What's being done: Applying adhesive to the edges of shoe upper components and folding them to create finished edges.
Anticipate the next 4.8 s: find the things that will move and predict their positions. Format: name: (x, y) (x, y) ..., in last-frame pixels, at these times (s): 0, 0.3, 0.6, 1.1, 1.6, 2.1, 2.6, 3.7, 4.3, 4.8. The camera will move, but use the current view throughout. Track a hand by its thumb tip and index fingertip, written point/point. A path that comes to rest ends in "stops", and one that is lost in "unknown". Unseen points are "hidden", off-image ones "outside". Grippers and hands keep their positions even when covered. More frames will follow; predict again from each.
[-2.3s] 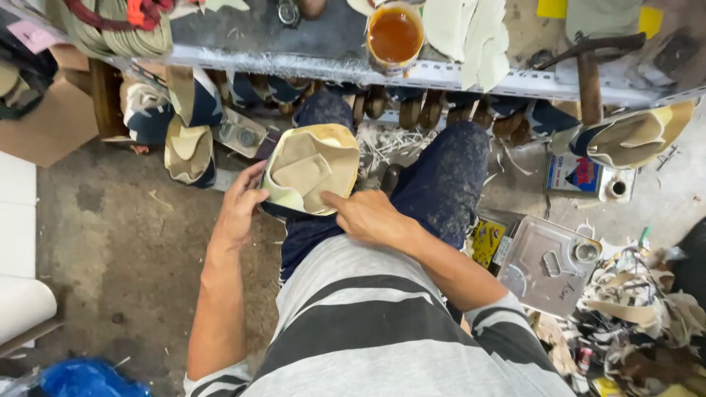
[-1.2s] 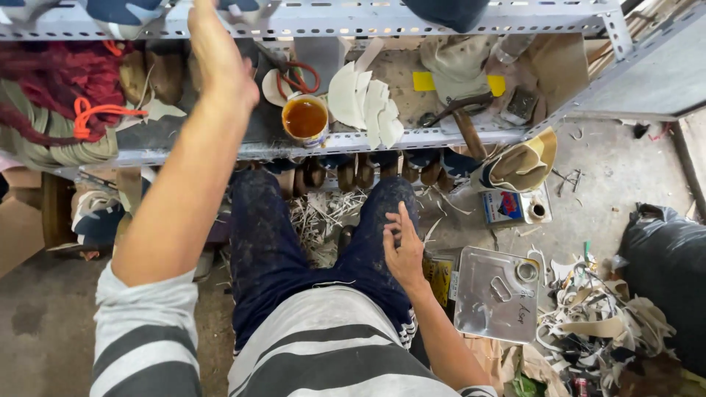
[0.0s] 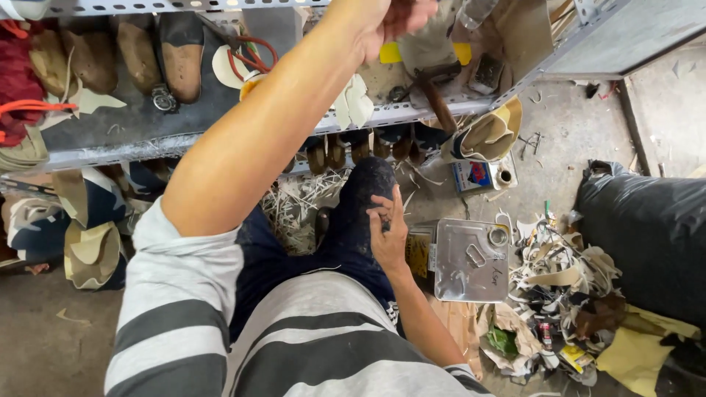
beige, white and navy shoe upper: hidden (333, 111) (296, 251) (261, 297) (259, 281) (247, 286) (281, 267) (264, 287) (269, 291) (255, 292)
left hand: outside/(419, 3) (339, 173)/(343, 156) (298, 228)/(301, 215) (282, 246)/(284, 237) (271, 252)/(273, 245) (261, 249)/(263, 244) (253, 277)/(268, 263) (262, 267)/(267, 266) (262, 296)/(267, 297) (237, 310)/(246, 291)
right hand: (376, 212)/(398, 187) (380, 201)/(406, 174) (343, 196)/(351, 155) (289, 230)/(287, 192) (279, 238)/(268, 201) (275, 225)/(279, 184) (279, 232)/(288, 185) (285, 242)/(280, 196) (271, 269)/(272, 205) (280, 256)/(288, 206)

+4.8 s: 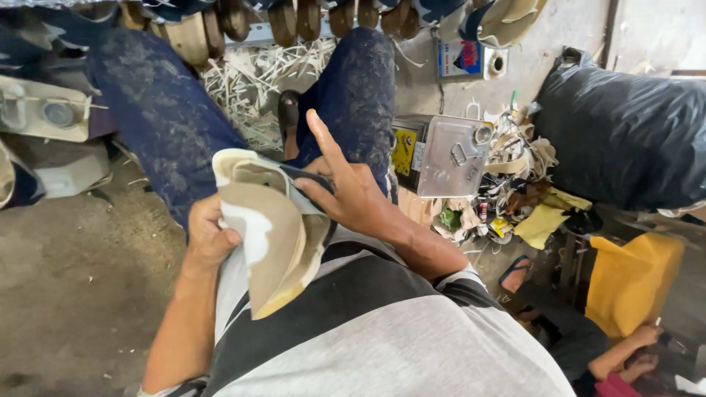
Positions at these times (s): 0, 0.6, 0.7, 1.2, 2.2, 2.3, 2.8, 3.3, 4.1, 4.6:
beige, white and navy shoe upper: (271, 224) (291, 257) (312, 240) (294, 222) (180, 95) (166, 102) (85, 189) (107, 144) (146, 104) (153, 128)
left hand: (246, 241)/(246, 214) (227, 211)/(242, 218) (263, 219)/(262, 223) (274, 202)/(265, 204) (169, 154)/(152, 133) (170, 146)/(156, 125) (158, 149)/(145, 136) (137, 153)/(122, 112) (142, 128)/(149, 140) (151, 144)/(155, 147)
right hand: (302, 180)/(315, 114) (295, 184)/(335, 117) (292, 186)/(327, 115) (277, 187)/(292, 112) (198, 101)/(232, 20) (193, 131)/(218, 71) (194, 32)/outside outside (199, 115)/(137, 72) (226, 156)/(187, 157)

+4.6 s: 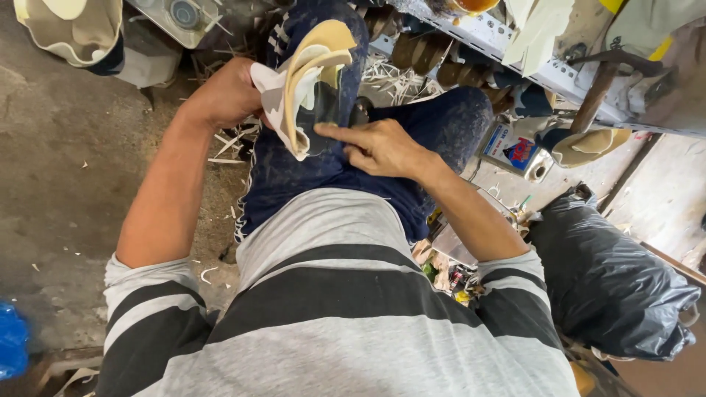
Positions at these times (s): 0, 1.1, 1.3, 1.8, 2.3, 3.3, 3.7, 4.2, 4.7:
beige, white and navy shoe upper: (302, 88) (260, 91) (282, 87) (291, 91) (285, 162) (285, 100) (301, 65) (311, 79) (292, 107)
left hand: (291, 100)/(292, 105) (266, 95)/(260, 97) (278, 86)/(279, 91) (285, 93)/(289, 80) (277, 117)/(279, 109) (271, 89)/(276, 84) (281, 83)/(286, 76) (288, 85)/(290, 84) (277, 94)/(284, 83)

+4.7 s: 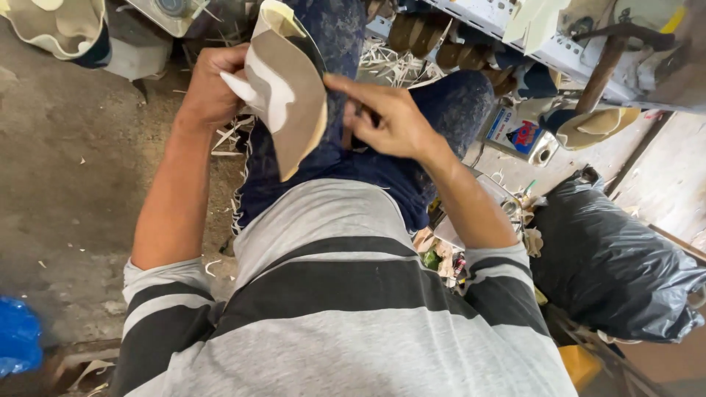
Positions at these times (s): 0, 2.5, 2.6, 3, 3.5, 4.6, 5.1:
beige, white and navy shoe upper: (284, 90) (304, 138) (307, 130) (307, 133) (297, 137) (283, 136) (289, 143)
left hand: (268, 76)/(274, 65) (261, 114)/(264, 105) (262, 112)/(264, 107) (275, 121)/(272, 111) (259, 111)/(265, 101) (245, 118)/(257, 107) (254, 109)/(260, 106)

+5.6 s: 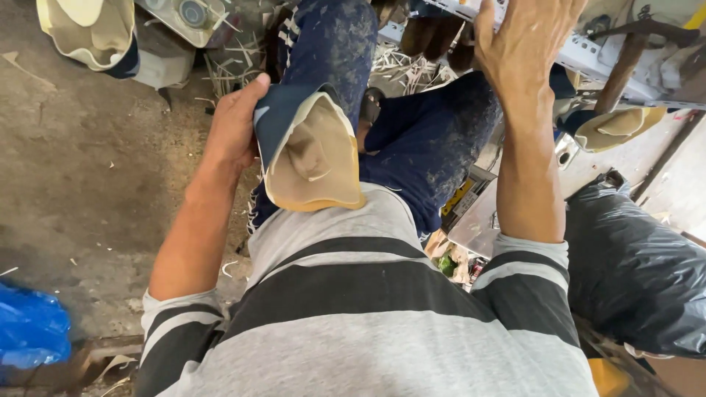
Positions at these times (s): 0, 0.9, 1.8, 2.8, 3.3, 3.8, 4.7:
left hand: (265, 78)/(272, 101) (282, 71)/(294, 80) (279, 68)/(291, 73) (279, 69)/(293, 73) (280, 63)/(296, 71) (286, 66)/(303, 70) (292, 69)/(312, 75)
right hand: (490, 11)/outside (309, 147)/(293, 124) (305, 147)/(285, 118) (310, 140)/(290, 111) (450, 34)/(469, 31) unknown

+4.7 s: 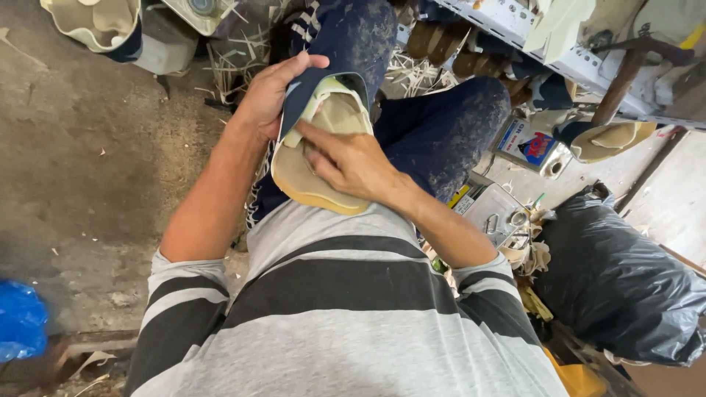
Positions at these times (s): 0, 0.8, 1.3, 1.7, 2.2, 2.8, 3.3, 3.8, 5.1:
beige, white and navy shoe upper: (321, 141) (320, 141) (331, 142) (357, 89) (354, 109) (346, 113) (362, 116) (361, 106) (339, 62)
left hand: (308, 54)/(326, 62) (312, 60)/(328, 59) (308, 30)/(335, 39) (335, 160)/(333, 123) (325, 167)/(328, 139) (336, 161)/(333, 134) (346, 161)/(353, 134) (303, 79)/(346, 58) (330, 47)/(354, 36)
right hand: (317, 155)/(297, 126) (326, 136)/(315, 103) (374, 134)/(438, 74) (403, 92)/(472, 56) (364, 145)/(386, 104) (366, 136)/(420, 87) (398, 132)/(458, 80) (382, 129)/(461, 89) outside

